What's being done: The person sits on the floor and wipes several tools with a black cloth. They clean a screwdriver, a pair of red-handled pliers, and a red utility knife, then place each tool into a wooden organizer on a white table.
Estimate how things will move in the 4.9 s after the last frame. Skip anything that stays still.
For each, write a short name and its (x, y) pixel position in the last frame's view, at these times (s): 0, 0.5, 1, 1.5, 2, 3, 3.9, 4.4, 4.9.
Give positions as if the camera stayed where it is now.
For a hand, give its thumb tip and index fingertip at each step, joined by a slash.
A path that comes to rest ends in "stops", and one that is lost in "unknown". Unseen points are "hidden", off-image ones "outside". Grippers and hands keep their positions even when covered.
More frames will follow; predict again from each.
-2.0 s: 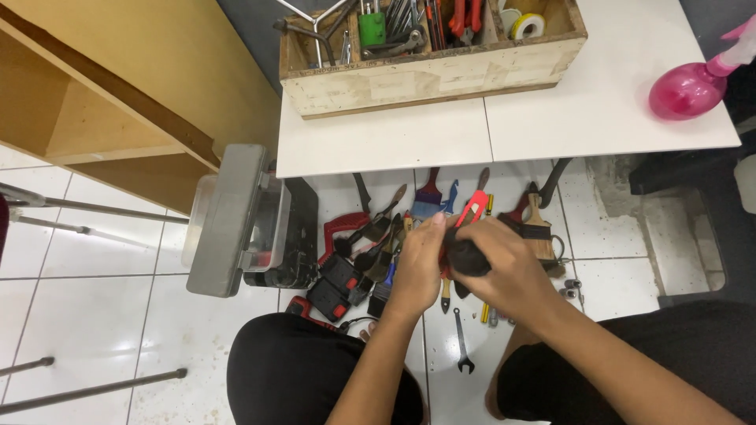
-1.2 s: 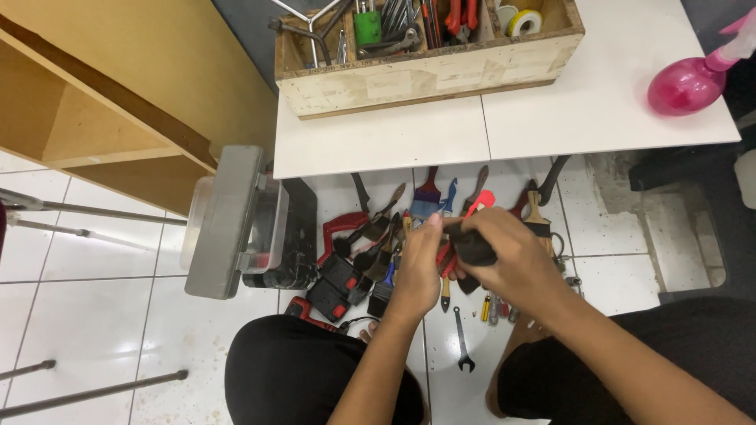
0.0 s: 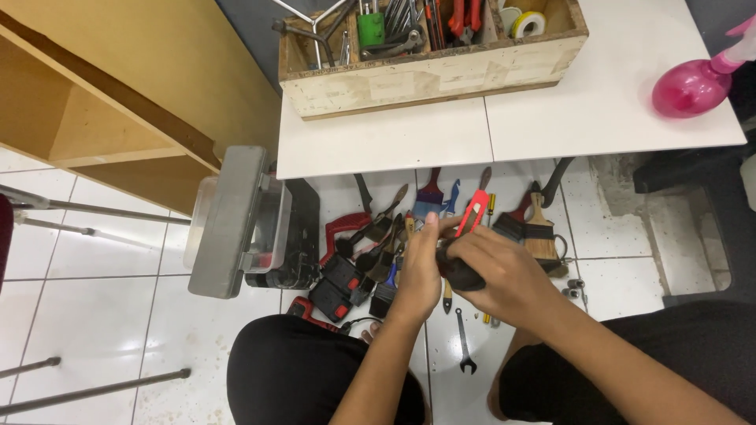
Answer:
red utility knife: (464, 226) (451, 227) (454, 226) (451, 228) (457, 226) (446, 221) (460, 240) (444, 222) (454, 227)
black cloth: (458, 268) (465, 258) (463, 266) (461, 272) (474, 245) (457, 282) (491, 231) (461, 276) (479, 242)
left hand: (432, 210)/(474, 217) (442, 226)/(453, 229) (454, 218)/(467, 225) (453, 220)/(466, 225) (455, 223)/(466, 232) (439, 216)/(457, 215) (459, 233)/(468, 235) (440, 216)/(456, 212) (450, 223)/(460, 227)
right hand: (444, 280)/(444, 258) (450, 270)/(449, 242) (444, 278)/(442, 253) (441, 285)/(441, 257) (457, 253)/(461, 232) (447, 292)/(439, 271) (467, 240)/(477, 216) (451, 286)/(447, 269) (458, 245)/(462, 232)

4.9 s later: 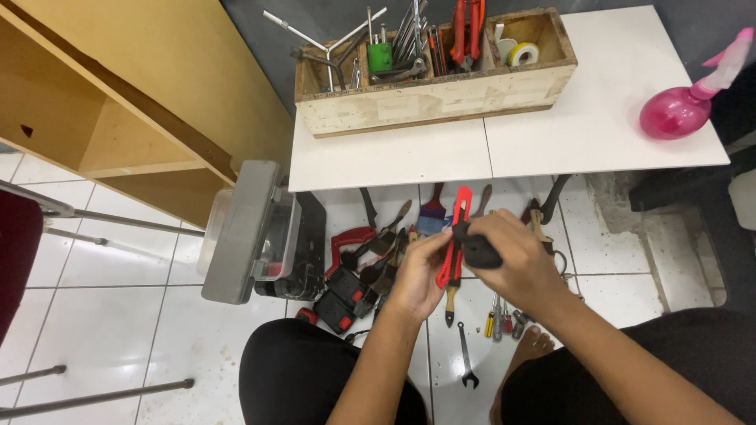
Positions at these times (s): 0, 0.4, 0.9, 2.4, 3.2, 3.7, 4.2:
red utility knife: (455, 236) (448, 231) (477, 234) (468, 230) (473, 217) (471, 218) (453, 231)
black cloth: (478, 249) (488, 242) (499, 218) (501, 214) (466, 245) (463, 247) (535, 244)
left hand: (452, 232)/(461, 236) (449, 225)/(460, 223) (477, 257)/(477, 239) (461, 244)/(470, 219) (447, 235)/(464, 216) (442, 234)/(464, 215) (432, 241)/(451, 226)
right hand: (459, 252)/(463, 240) (482, 237)/(494, 215) (484, 213)/(491, 199) (496, 205)/(508, 194) (442, 251)/(455, 234) (448, 250)/(457, 234) (488, 224)/(498, 189)

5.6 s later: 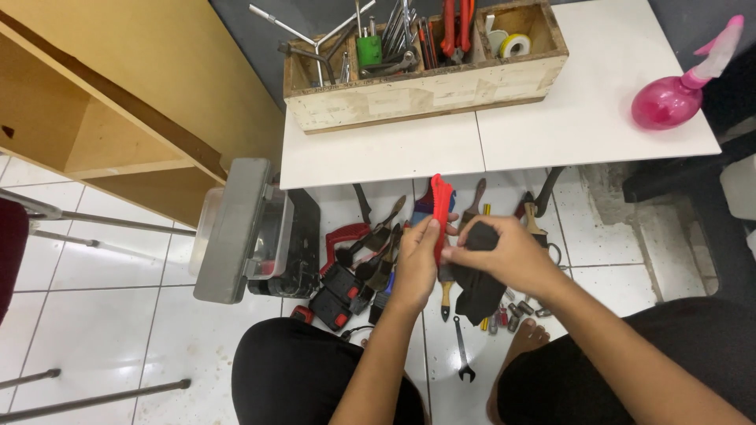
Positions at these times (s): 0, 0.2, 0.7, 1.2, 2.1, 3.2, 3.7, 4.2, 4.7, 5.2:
red utility knife: (439, 220) (437, 220) (444, 230) (451, 242) (451, 252) (458, 241) (456, 231) (449, 252) (447, 215) (436, 215)
black cloth: (477, 274) (489, 214) (473, 234) (477, 217) (474, 224) (484, 218) (470, 243) (472, 230) (468, 231) (457, 241)
left hand: (435, 219)/(459, 217) (433, 224)/(454, 221) (439, 225)/(463, 246) (426, 223)/(463, 241) (428, 226)/(465, 255) (430, 222)/(469, 253) (432, 222)/(470, 248) (447, 226)/(467, 240) (454, 234)/(463, 226) (450, 237)/(451, 217)
right hand: (447, 261)/(460, 254) (465, 223)/(488, 197) (471, 226)/(467, 216) (483, 207)/(477, 199) (468, 213)/(473, 211) (482, 207)/(490, 205) (469, 239)/(460, 234) (485, 221)/(467, 220) (455, 244)/(465, 229) (451, 261)/(456, 246)

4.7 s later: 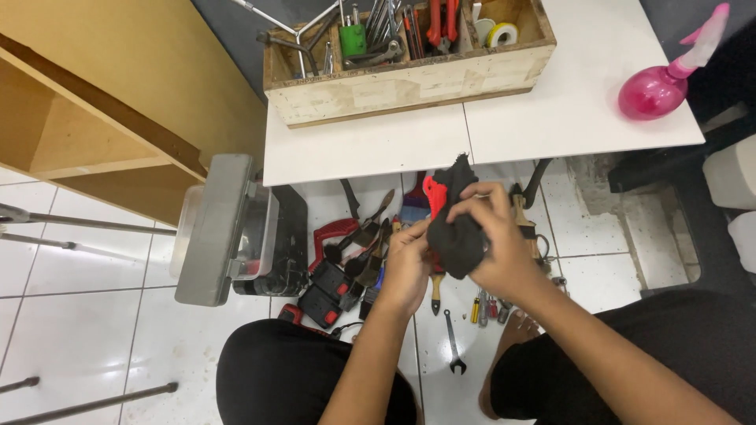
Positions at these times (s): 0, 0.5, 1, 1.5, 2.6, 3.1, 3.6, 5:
red utility knife: (435, 210) (423, 210) (430, 224) (429, 225) (413, 223) stops
black cloth: (456, 227) (445, 237) (444, 250) (439, 235) (440, 244) (444, 244) (436, 244) (435, 242)
left hand: (441, 229)/(451, 220) (438, 232)/(439, 211) (393, 198)/(396, 187) (410, 209)/(396, 190) (402, 210)/(385, 178) (394, 206)/(375, 175) (404, 210)/(392, 185) (404, 209)/(391, 178)
right hand: (443, 240)/(453, 224) (439, 257)/(444, 242) (466, 242)/(452, 224) (483, 207)/(444, 211) (442, 241)/(442, 220) (450, 236)/(449, 220) (438, 243)/(438, 223) (427, 240)/(431, 223)

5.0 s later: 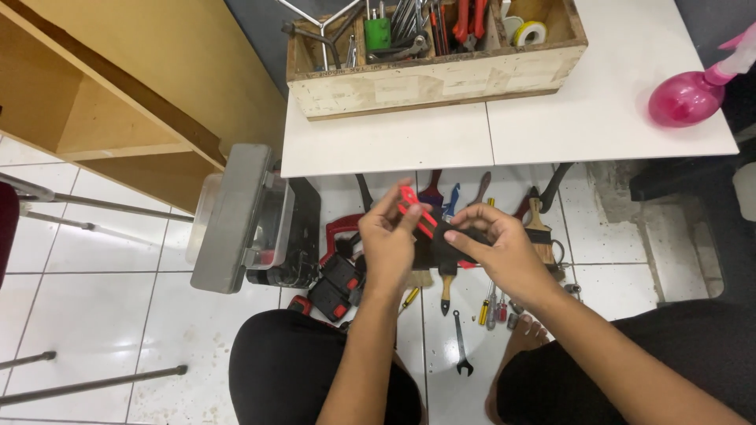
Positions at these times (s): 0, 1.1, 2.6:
left hand: (423, 208)/(411, 176) (400, 199)/(383, 170) (414, 202)/(398, 175)

